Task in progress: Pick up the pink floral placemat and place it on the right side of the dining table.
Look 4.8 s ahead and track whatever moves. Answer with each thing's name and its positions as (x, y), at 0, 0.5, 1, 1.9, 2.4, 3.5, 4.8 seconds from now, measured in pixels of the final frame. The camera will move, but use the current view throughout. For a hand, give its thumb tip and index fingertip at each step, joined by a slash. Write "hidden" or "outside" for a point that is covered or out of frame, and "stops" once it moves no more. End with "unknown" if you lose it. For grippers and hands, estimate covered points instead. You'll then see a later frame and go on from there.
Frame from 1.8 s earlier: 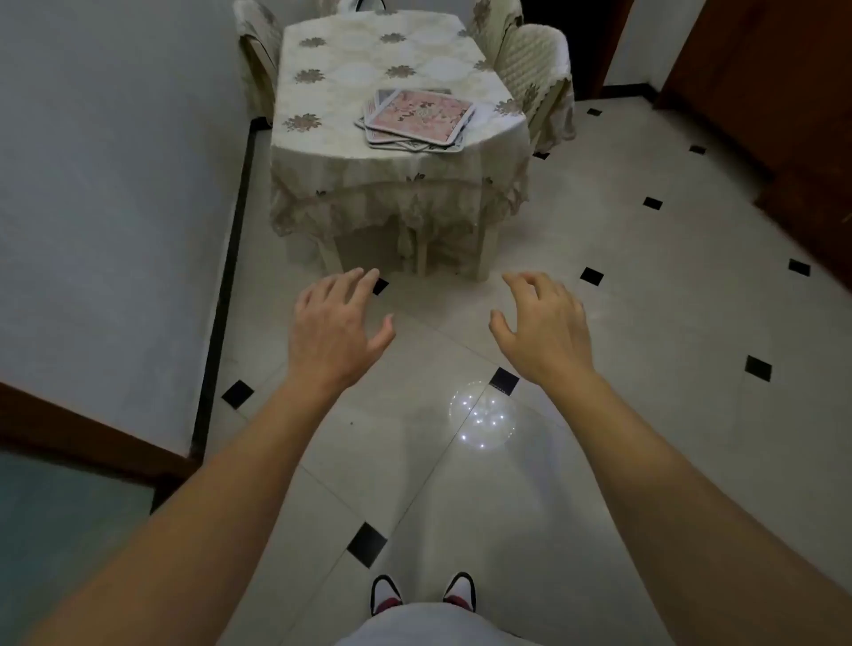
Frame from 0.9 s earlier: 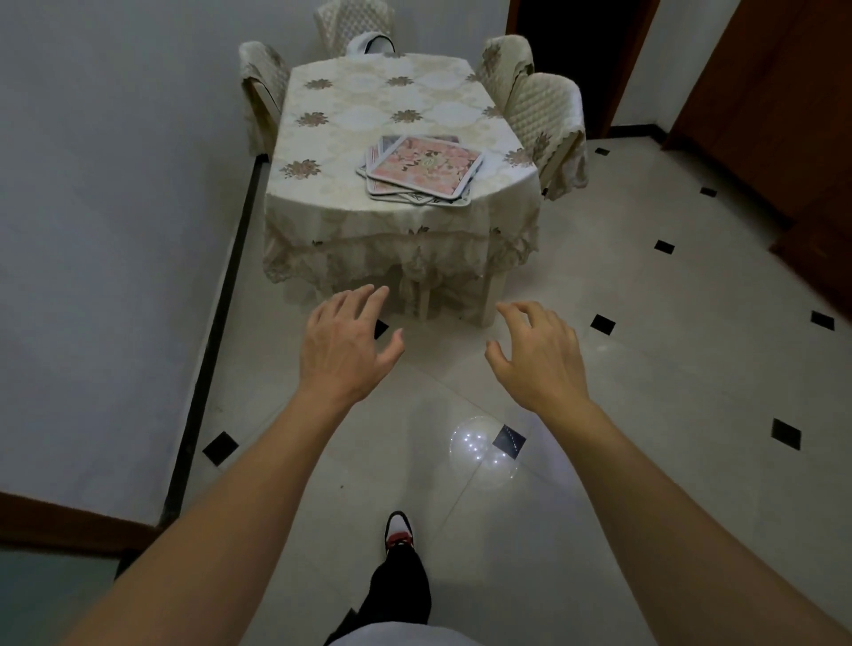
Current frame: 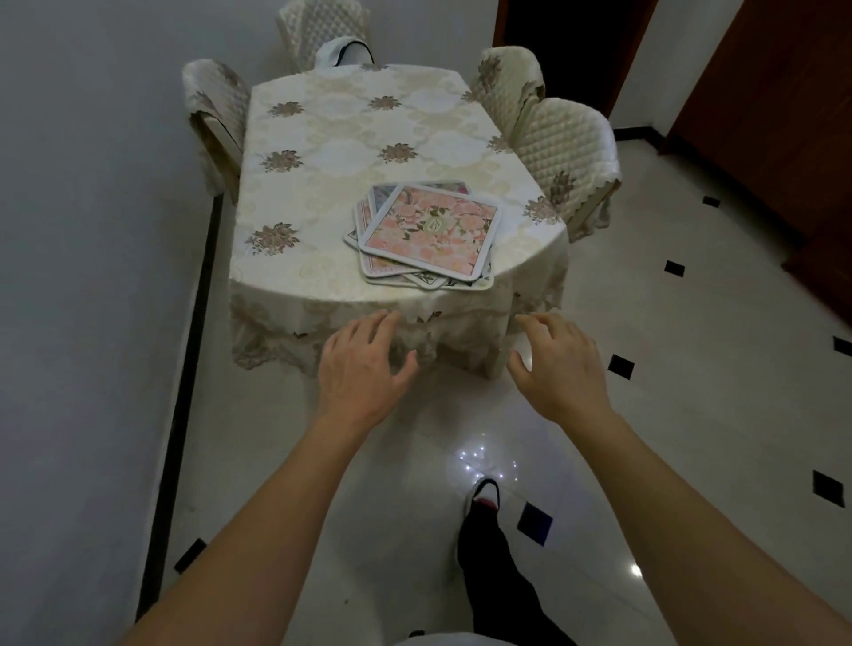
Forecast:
pink floral placemat: (433, 230) (433, 230) (433, 230) (435, 225) (436, 235) (483, 146) (663, 220)
left hand: (409, 353)/(391, 318) (452, 229)/(430, 212) (428, 204)/(410, 193) (399, 204)/(382, 195) (396, 209)/(383, 204) (433, 109)/(431, 118) (631, 161)/(627, 165)
right hand: (514, 356)/(523, 327) (525, 226)/(529, 205) (498, 204)/(501, 188) (487, 226)/(498, 219) (479, 229)/(488, 236) (547, 132)/(541, 139) (742, 240)/(727, 250)

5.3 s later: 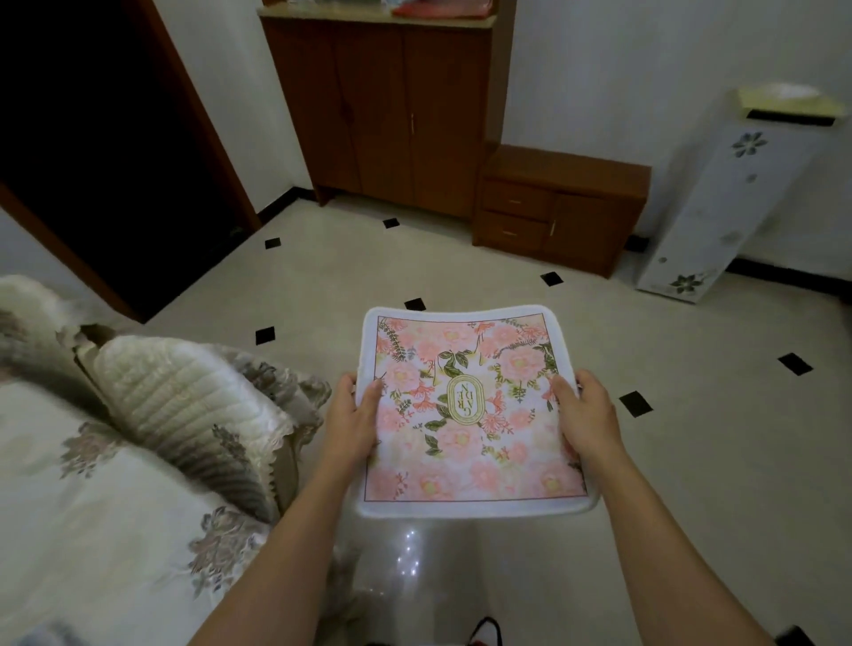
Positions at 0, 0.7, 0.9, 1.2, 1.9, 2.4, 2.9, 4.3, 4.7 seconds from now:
pink floral placemat: (467, 402) (392, 270) (362, 233) (326, 215) (245, 167) (182, 176) (65, 188) outside outside
left hand: (379, 381)/(377, 385) (327, 269)/(327, 271) (301, 234)/(302, 237) (268, 218)/(270, 222) (195, 171)/(196, 173) (132, 184)/(132, 187) (7, 201)/(10, 208) outside outside
right hand: (560, 380)/(556, 393) (448, 246)/(447, 251) (412, 207)/(411, 211) (370, 188)/(370, 193) (273, 144)/(275, 148) (203, 152)/(205, 157) (83, 159)/(86, 164) outside outside

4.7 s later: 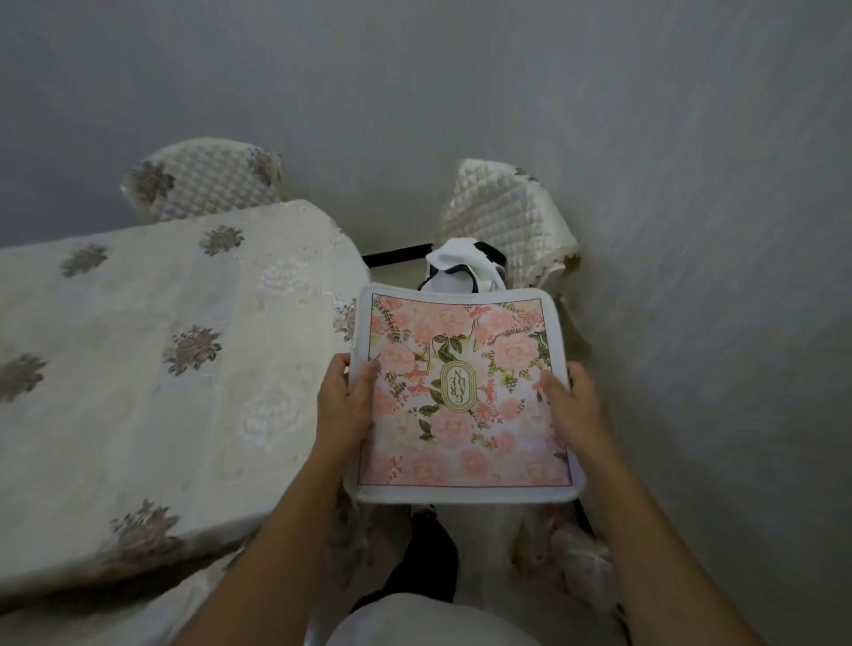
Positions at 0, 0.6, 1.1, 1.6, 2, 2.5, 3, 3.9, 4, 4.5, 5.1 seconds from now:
pink floral placemat: (458, 390) (384, 261) (328, 249) (283, 269) (285, 293) (297, 305) (300, 308) stops
left hand: (372, 360)/(369, 365) (314, 257)/(313, 265) (265, 262)/(266, 267) (250, 311)/(244, 316) (276, 333)/(267, 338) (288, 343)/(283, 344) (292, 347)/(291, 351) (312, 321)/(278, 327) (308, 323)/(273, 333) (290, 317)/(258, 324) (264, 243)/(227, 236)
right hand: (545, 371)/(542, 379) (437, 230)/(439, 233) (365, 214)/(369, 220) (293, 222)/(296, 223) (278, 249)/(281, 251) (301, 265)/(297, 266) (306, 264)/(300, 265) (307, 310)/(278, 301) (305, 302)/(277, 289) (281, 268)/(271, 266) (280, 224)/(270, 218)

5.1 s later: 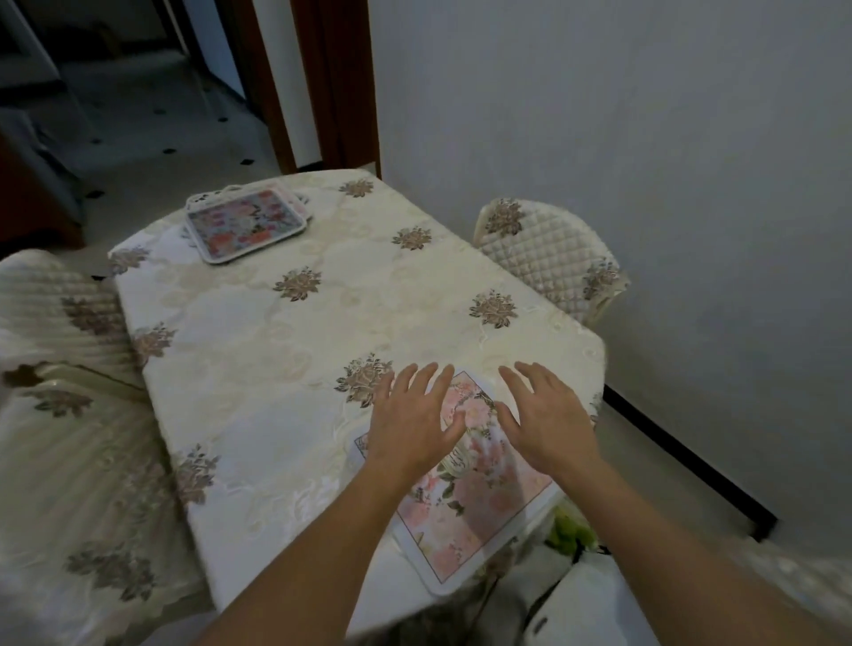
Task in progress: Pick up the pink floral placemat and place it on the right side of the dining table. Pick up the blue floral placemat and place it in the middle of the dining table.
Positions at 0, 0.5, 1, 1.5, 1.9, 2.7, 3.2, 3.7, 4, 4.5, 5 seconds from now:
left hand: (461, 410)/(446, 364) (367, 443)/(353, 404) (104, 567)/(66, 537) outside outside outside outside outside outside outside outside
right hand: (501, 405)/(509, 379) (413, 431)/(423, 404) (194, 513)/(189, 472) outside outside outside outside outside outside outside outside

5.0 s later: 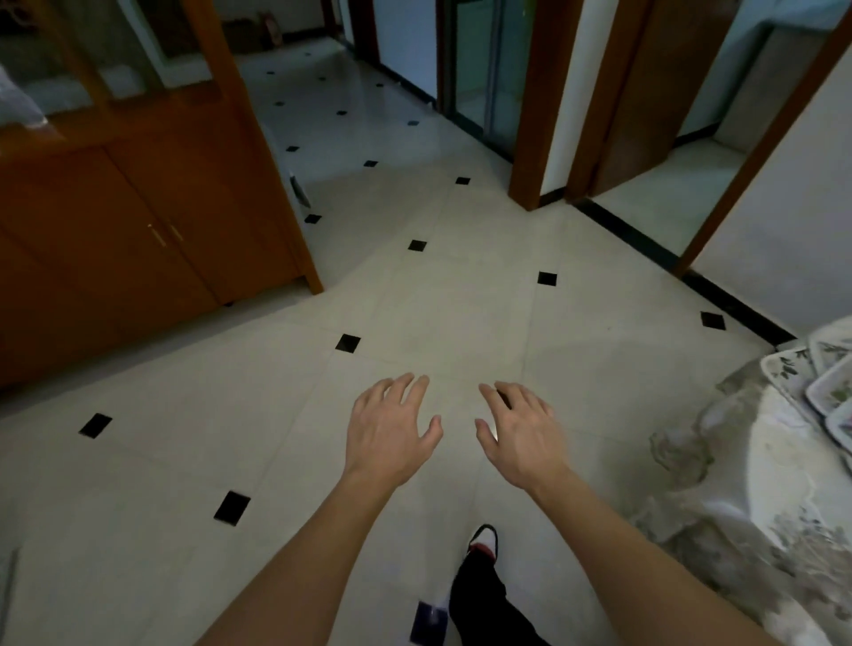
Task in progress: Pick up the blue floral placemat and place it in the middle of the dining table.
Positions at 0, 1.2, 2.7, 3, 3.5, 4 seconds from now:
blue floral placemat: (843, 424) (843, 424) (843, 424) (843, 424) outside outside
left hand: (435, 417)/(420, 380) (614, 185)/(615, 177) outside outside outside outside
right hand: (482, 423)/(488, 400) (645, 207)/(663, 201) outside outside outside outside

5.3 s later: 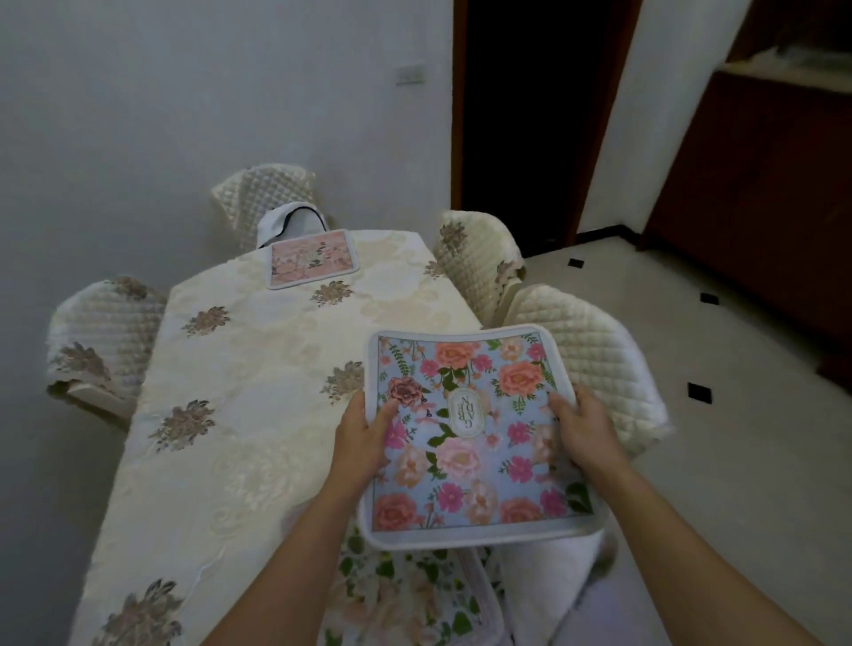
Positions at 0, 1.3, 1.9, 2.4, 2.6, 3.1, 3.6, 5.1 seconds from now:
blue floral placemat: (467, 424) outside outside outside (818, 281) (727, 235) (648, 193) (415, 237)
left hand: (393, 399)/(389, 392) outside outside (807, 291)/(793, 294) (765, 253)/(753, 259) (686, 218)/(678, 222) (618, 184)/(611, 187) (411, 246)/(411, 252)
right hand: (550, 393)/(544, 400) outside outside outside outside (779, 227)/(775, 233) (678, 180)/(675, 186) (404, 214)/(403, 217)

